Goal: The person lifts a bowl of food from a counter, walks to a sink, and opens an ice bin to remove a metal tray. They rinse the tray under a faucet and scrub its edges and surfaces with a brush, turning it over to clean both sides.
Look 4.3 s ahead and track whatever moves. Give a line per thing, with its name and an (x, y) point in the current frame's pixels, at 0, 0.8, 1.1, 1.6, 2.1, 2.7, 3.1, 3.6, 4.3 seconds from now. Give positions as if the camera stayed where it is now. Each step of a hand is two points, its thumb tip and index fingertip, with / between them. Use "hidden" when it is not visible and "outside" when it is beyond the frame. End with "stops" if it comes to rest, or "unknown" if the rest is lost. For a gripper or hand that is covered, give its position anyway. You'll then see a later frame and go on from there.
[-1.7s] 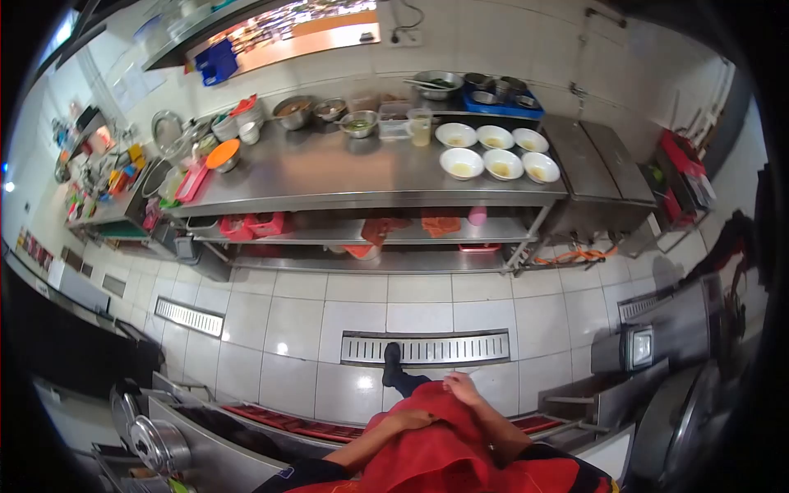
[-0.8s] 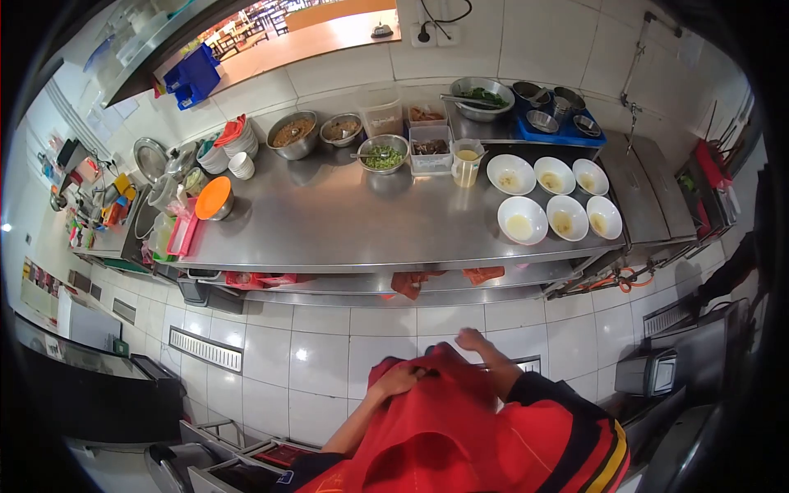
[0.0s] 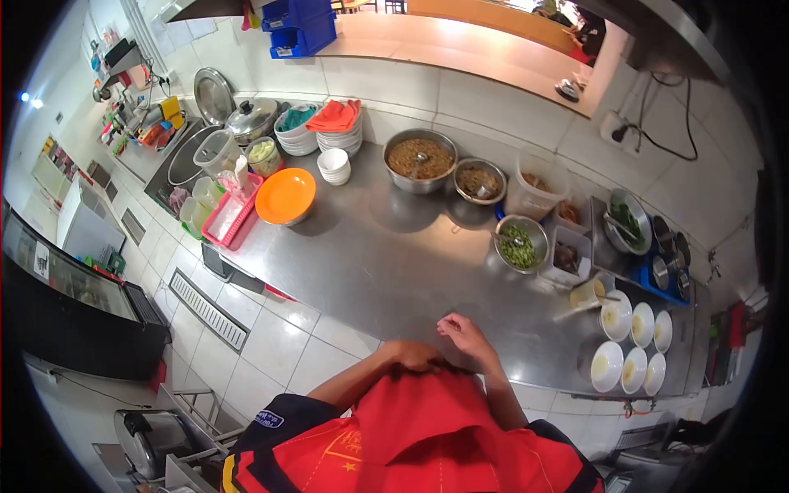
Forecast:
left hand: (439, 374)/(447, 371) (425, 351)/(438, 348) (415, 300)/(423, 292) (403, 215)/(400, 213) (385, 184)/(380, 184) (371, 174)/(388, 164) (375, 172)/(388, 163) (382, 170)/(392, 162) (382, 173)/(390, 165)
right hand: (442, 325)/(440, 326) (440, 277)/(439, 276) (443, 276)/(443, 272) (443, 278)/(443, 273) (439, 200)/(442, 196) (436, 195)/(447, 187) stops

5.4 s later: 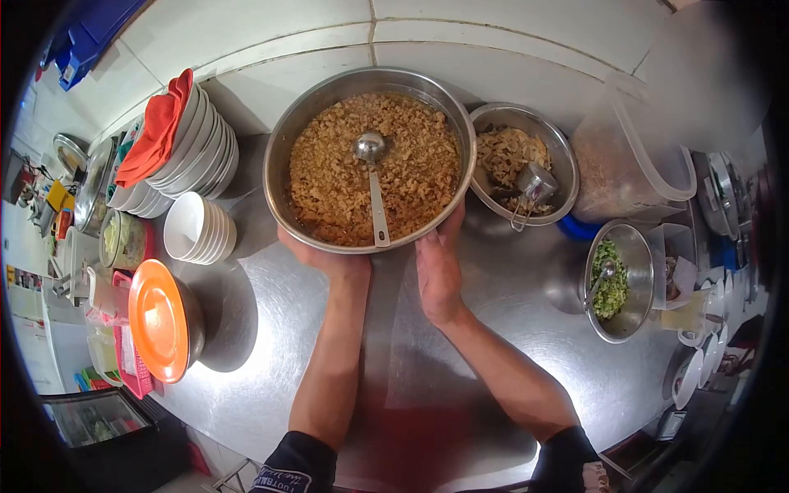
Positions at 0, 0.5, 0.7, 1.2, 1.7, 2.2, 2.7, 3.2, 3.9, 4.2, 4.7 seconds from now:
left hand: (282, 215)/(296, 183) (290, 210)/(289, 188) (288, 209)/(292, 182) (310, 195)/(335, 152) (312, 197)/(339, 153) (307, 199)/(333, 154) (303, 201)/(331, 153) (297, 202)/(328, 150) (299, 204)/(331, 152) (299, 202)/(327, 152) (297, 204)/(320, 155)
right hand: (425, 226)/(457, 179) (432, 218)/(455, 175) (429, 222)/(455, 177) (377, 251)/(469, 187) (381, 248)/(467, 186) (392, 245)/(465, 188) (399, 241)/(468, 188) (408, 241)/(461, 184) (430, 236)/(456, 183) stops

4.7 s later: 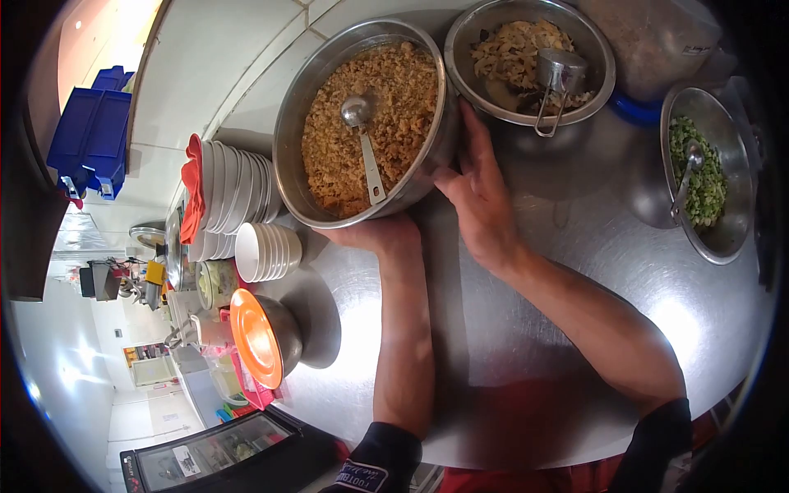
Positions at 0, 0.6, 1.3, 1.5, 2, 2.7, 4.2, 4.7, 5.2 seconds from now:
right hand: (443, 177)/(462, 103) (433, 183)/(462, 104) (423, 187)/(461, 102) (424, 188)/(463, 102) (421, 193)/(463, 104) (417, 197)/(462, 105) (423, 199)/(467, 103) (421, 195)/(466, 105) (423, 192)/(459, 102)

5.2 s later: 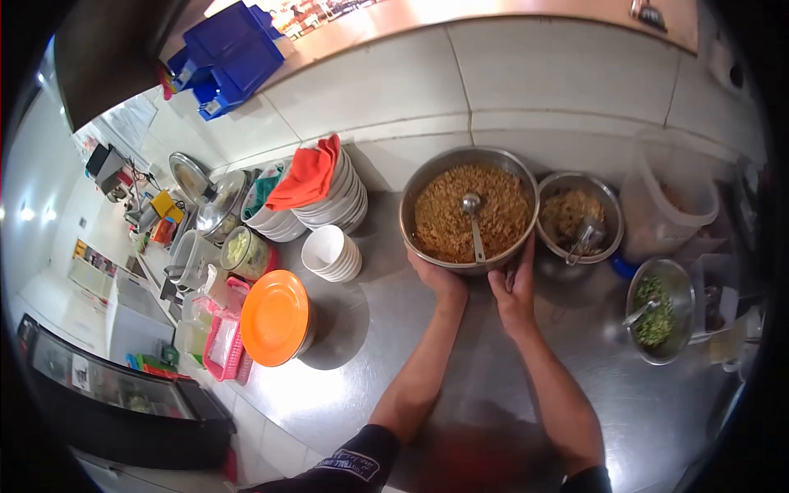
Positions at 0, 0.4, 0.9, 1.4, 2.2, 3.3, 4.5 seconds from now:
left hand: (410, 243)/(418, 224) (409, 246)/(423, 223) outside outside (253, 472)/(260, 475) (165, 366)/(170, 370) (143, 312)/(146, 315)
right hand: (492, 269)/(532, 228) (500, 458)/(498, 455) outside outside (345, 455)/(357, 444) (196, 343)/(202, 343) (147, 284)/(150, 284)

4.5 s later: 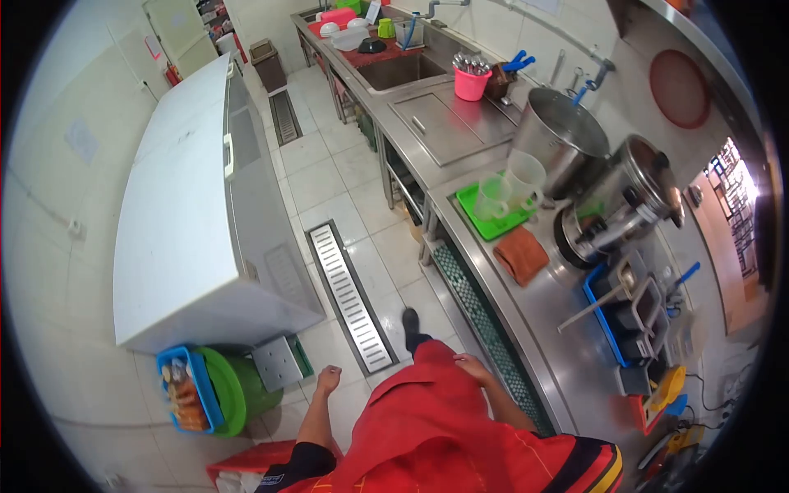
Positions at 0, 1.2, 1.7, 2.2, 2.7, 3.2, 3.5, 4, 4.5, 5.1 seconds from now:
steel sliding ice bin lid: (430, 127) (446, 115) (452, 115) (451, 117) (445, 121) (436, 125) (437, 122) (440, 128) stops
left hand: (340, 368)/(338, 370) (293, 143)/(294, 148) (331, 143)/(328, 148) (340, 134)/(339, 139) (338, 136)/(338, 141) (374, 101)/(369, 105) (422, 109)/(425, 110) (419, 125)/(422, 126) (389, 99)/(394, 100) (286, 138)/(286, 145)
right hand: (452, 362)/(451, 358) (441, 112)/(447, 109) (450, 109)/(455, 107) (451, 111)/(455, 111) (440, 116)/(439, 118) (426, 116)/(429, 122) (458, 113)/(460, 113) (461, 115)/(467, 114) (405, 100)/(405, 101) (323, 63)/(325, 67)

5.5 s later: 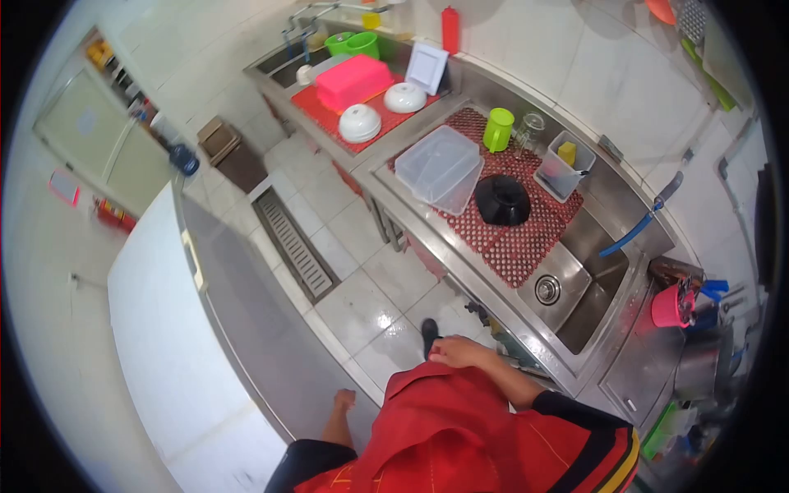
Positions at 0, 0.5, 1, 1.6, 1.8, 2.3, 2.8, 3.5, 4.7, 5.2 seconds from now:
steel sliding ice bin lid: (639, 380) (639, 380) (639, 380) (639, 380) (639, 380) (639, 380) (639, 380) (639, 380) (649, 376) (649, 350)
pink cup of cutlery: (673, 306) (673, 306) (673, 306) (673, 306) (673, 306) (674, 305) (668, 317) (642, 485) (683, 444) (683, 444)
left hand: (355, 396)/(354, 403) (337, 304)/(338, 306) (383, 288)/(383, 287) (431, 372)/(424, 363) (484, 404)/(478, 397) (679, 296)/(671, 300) (670, 317)/(670, 317) (651, 475)/(650, 475) (650, 391)/(664, 374) (653, 362)/(663, 350)
right hand: (431, 359)/(436, 355) (382, 255)/(380, 251) (443, 409)/(441, 418) (448, 456)/(444, 456) (454, 466)/(457, 466) (499, 489)/(493, 487) (553, 477)/(548, 479) outside/(642, 492) (664, 478)/(662, 477) (658, 444)/(656, 441)

